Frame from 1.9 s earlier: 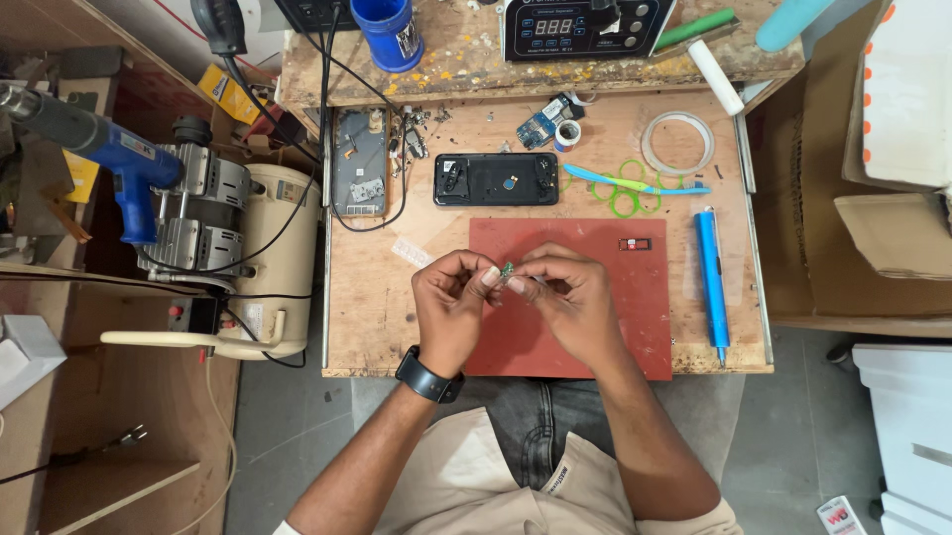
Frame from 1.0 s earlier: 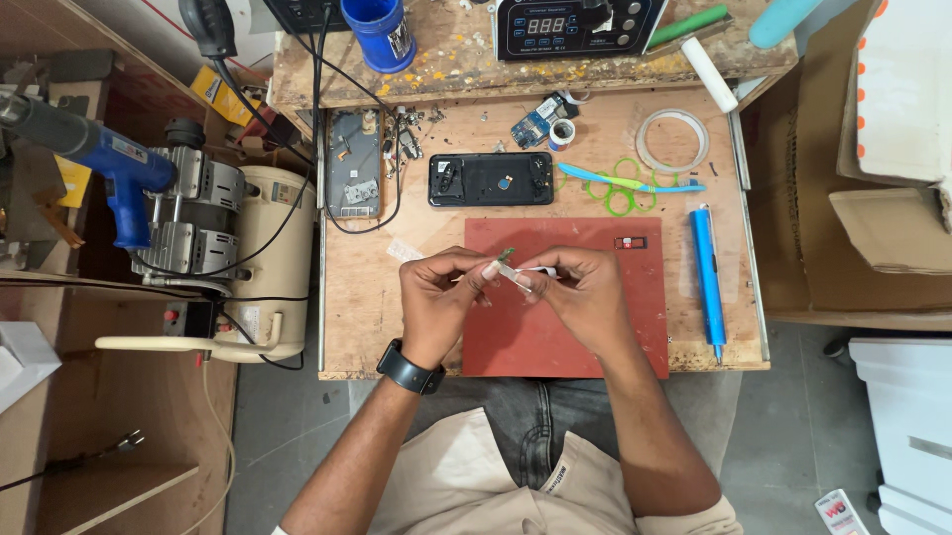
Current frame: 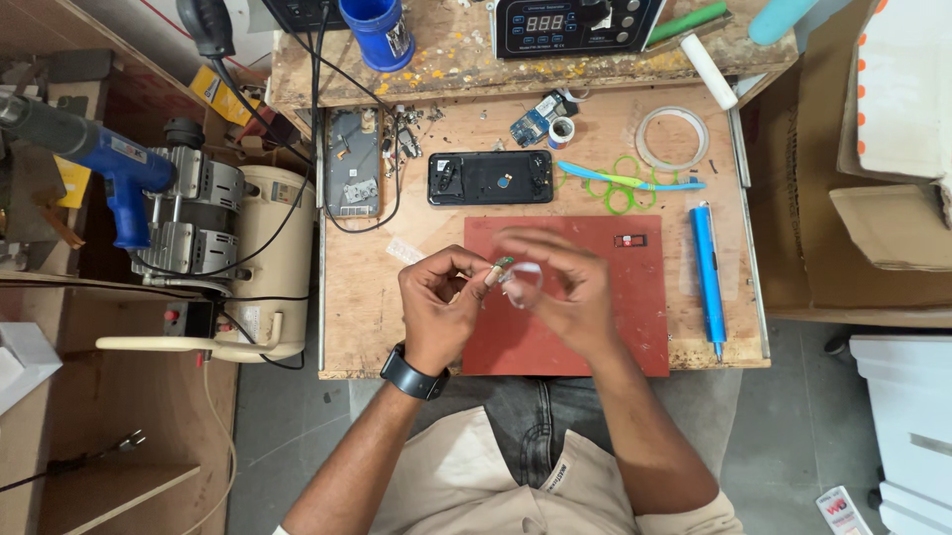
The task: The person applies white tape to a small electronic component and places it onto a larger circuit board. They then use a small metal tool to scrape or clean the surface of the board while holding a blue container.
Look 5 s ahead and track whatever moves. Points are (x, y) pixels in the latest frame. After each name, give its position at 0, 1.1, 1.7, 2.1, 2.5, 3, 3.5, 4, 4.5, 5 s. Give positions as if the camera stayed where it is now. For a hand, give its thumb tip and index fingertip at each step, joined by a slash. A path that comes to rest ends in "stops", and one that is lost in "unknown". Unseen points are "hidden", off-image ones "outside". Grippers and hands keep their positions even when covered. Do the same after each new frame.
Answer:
white tape strip: (524, 273) (544, 277) (551, 281) (567, 270) (550, 284) (547, 289) (558, 285) (605, 253) (621, 244) (621, 244)
right hand: (513, 283)/(510, 249) (514, 281)/(513, 267) (509, 279)/(513, 275) (521, 260)/(527, 253) (504, 271)/(500, 262) (502, 275)/(506, 272) (512, 271)/(512, 273) (577, 247)/(580, 237) (507, 274)/(506, 253) (517, 274)/(509, 256)

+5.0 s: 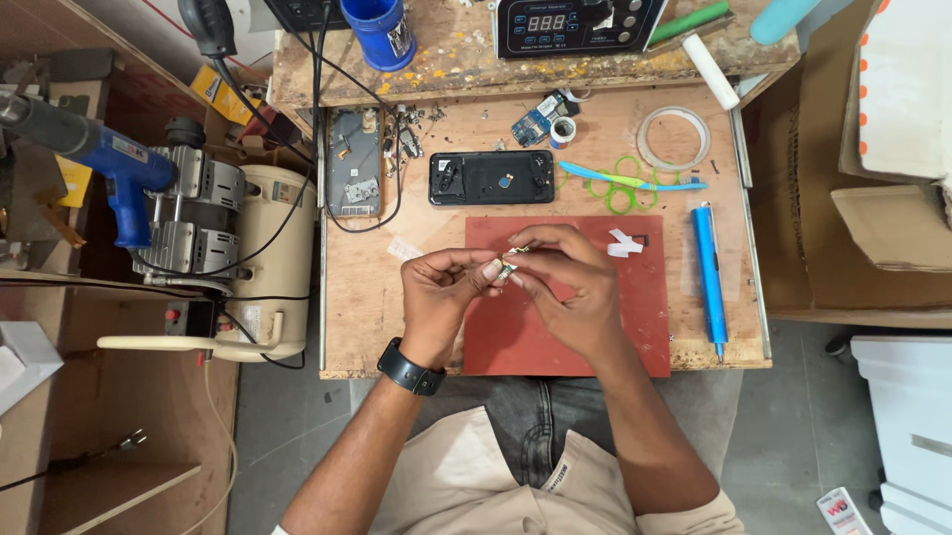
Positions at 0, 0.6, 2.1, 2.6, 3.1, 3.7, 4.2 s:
small green circuit board: (506, 269) (521, 266) (520, 256) (499, 250) (449, 242) (524, 275) (543, 297)
white tape strip: (623, 244) (623, 244) (589, 203) (501, 130) stops
silver metal circuit board holder: hidden hidden hidden hidden (648, 73) (547, 292) (550, 292)
left hand: (491, 267)/(494, 256) (503, 278)/(495, 267) (506, 272)/(505, 266) (488, 265)/(483, 262) (440, 260)/(436, 253) (509, 288)/(508, 277) (520, 300)/(528, 288)
right hand: (519, 274)/(510, 256) (520, 277)/(516, 249) (556, 219)/(558, 199) unknown

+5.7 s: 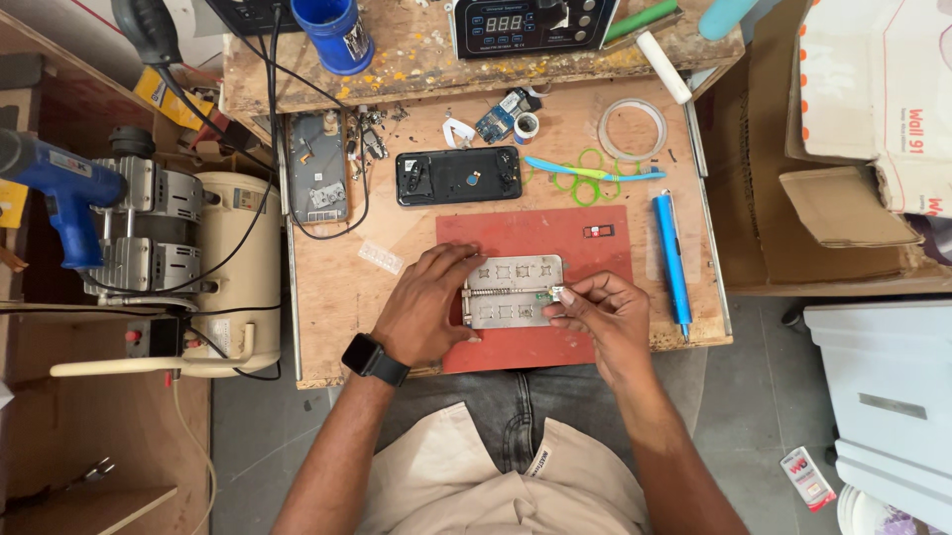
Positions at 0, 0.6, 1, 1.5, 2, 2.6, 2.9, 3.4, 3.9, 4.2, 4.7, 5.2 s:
small green circuit board: (550, 296) (549, 298) (536, 306) (540, 289) (477, 323) (453, 287) stops
silver metal circuit board holder: (513, 291) (510, 286) (501, 278) (510, 301) (502, 299) (504, 307) stops
small square metal piece: hidden (478, 248) (486, 234) (522, 257) (519, 254) hidden hidden hidden hidden hidden hidden hidden
left hand: (473, 341)/(482, 258) (463, 324)/(479, 257) (443, 302)/(481, 262) (465, 274)/(476, 255) (474, 333)/(474, 316) (452, 299)/(446, 288) (450, 297)/(445, 286) (450, 295)/(445, 283) (455, 289)/(449, 282) stops
right hand: (565, 293)/(570, 293) (569, 296)/(569, 298) (554, 304)/(553, 301) (560, 293)/(561, 282) (500, 323)/(496, 317) (477, 279)/(467, 262) (479, 274)/(468, 262) stops

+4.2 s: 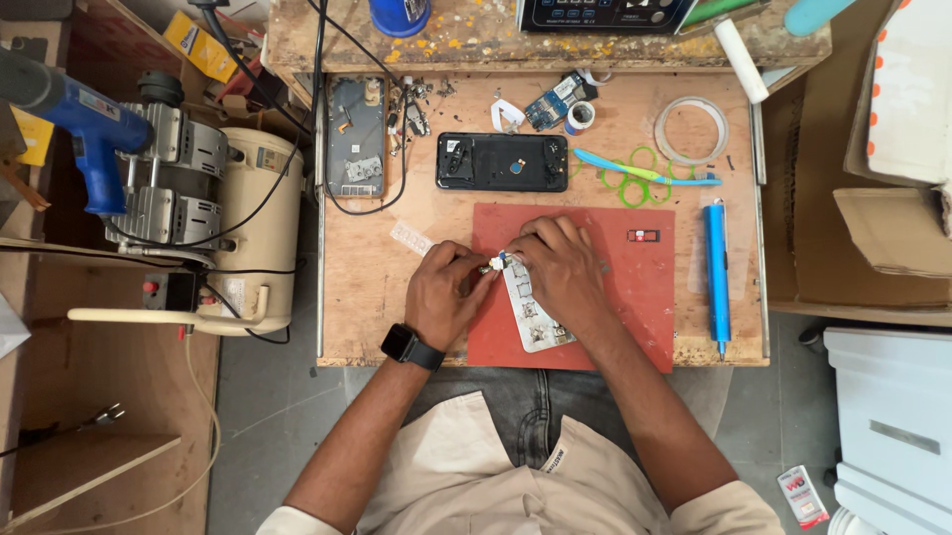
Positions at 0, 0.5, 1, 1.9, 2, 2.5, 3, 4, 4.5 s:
left hand: (491, 275)/(486, 261) (492, 278)/(487, 261) (495, 275)/(489, 260) (494, 271)/(491, 256) (495, 269)/(492, 254) (495, 268)/(493, 254) (502, 274)/(493, 262) (509, 266)/(499, 252) (514, 275)/(503, 250)
right hand: (519, 257)/(513, 251) (518, 258)/(512, 249) (516, 252)/(515, 249) (517, 254)/(512, 251) (517, 254)/(512, 251) (549, 265)/(518, 239) (556, 249)/(542, 229) (557, 264)/(551, 235) (567, 260)/(553, 239)

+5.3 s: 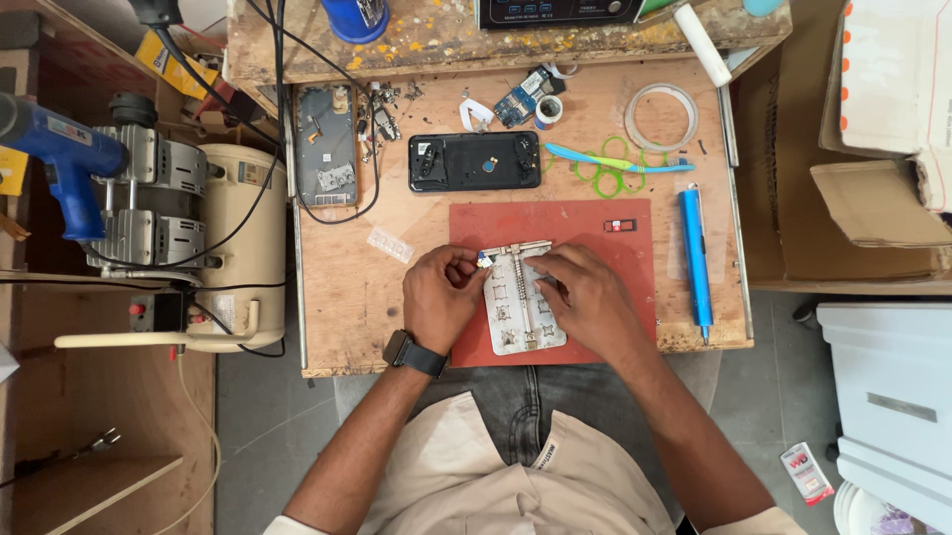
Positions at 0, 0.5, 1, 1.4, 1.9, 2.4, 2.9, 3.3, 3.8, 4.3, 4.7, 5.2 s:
small green circuit board: (483, 262) (500, 298) (516, 313) (518, 331) (512, 327) (502, 316) (503, 293) (551, 336) (514, 331) (473, 305) (498, 292) (504, 297)
silver metal circuit board holder: (522, 297) (521, 298) (520, 298) (520, 298) (520, 298) (520, 298) (520, 298) (521, 295) (498, 301) (461, 287) stops
small square metal piece: hidden hidden (549, 257) (549, 257) (549, 257) (549, 257) (549, 257) (550, 255) (542, 279) (509, 301) stops
left hand: (485, 272)/(471, 260) (495, 308)/(500, 293) (498, 325)/(512, 319) (505, 337)/(514, 328) (508, 339)/(513, 324) (501, 326)/(506, 309) (503, 305)/(500, 289) (547, 345)/(547, 336) (512, 341)/(510, 329) (470, 316)/(467, 305) (498, 303)/(495, 290) (500, 298)/(499, 291)
right hand: (536, 285)/(531, 260) (538, 292)/(533, 266) (547, 318)/(543, 306) (541, 348)/(538, 332) (535, 340)/(537, 331) (538, 340)/(533, 326) (553, 274)/(557, 246) (550, 263)/(555, 248) (541, 286)/(554, 278) (536, 312)/(530, 295) (520, 311)/(526, 293) (522, 308)/(525, 286)

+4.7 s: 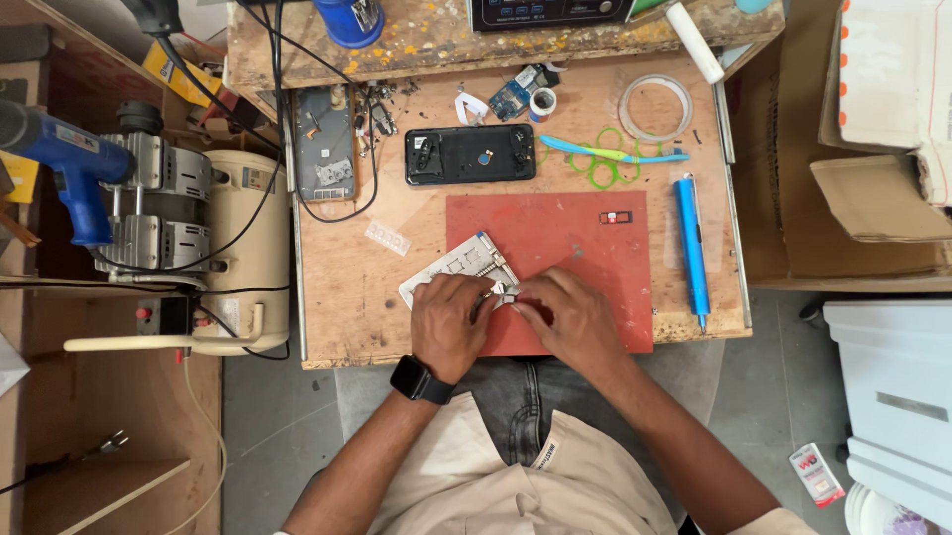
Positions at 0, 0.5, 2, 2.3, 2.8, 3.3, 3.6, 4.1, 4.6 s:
small square metal piece: (507, 299) (508, 302) (507, 300) (506, 301) (506, 300) (510, 303) (532, 294) (540, 270) (549, 273)
left hand: (496, 299)/(493, 287) (498, 295)/(497, 288) (492, 304)/(492, 295) (488, 304)/(491, 294) (480, 308)/(491, 291) (478, 310)/(494, 294) (478, 307)/(493, 294) (500, 317)/(481, 273) (486, 318)/(462, 259)
right hand: (517, 307)/(523, 289) (519, 305)/(523, 283) (513, 295)/(527, 292) (512, 294)/(523, 291) (507, 318)/(510, 299) (518, 309)/(514, 298) (538, 296)/(538, 291) (545, 280)/(541, 266) (559, 282)/(553, 260)

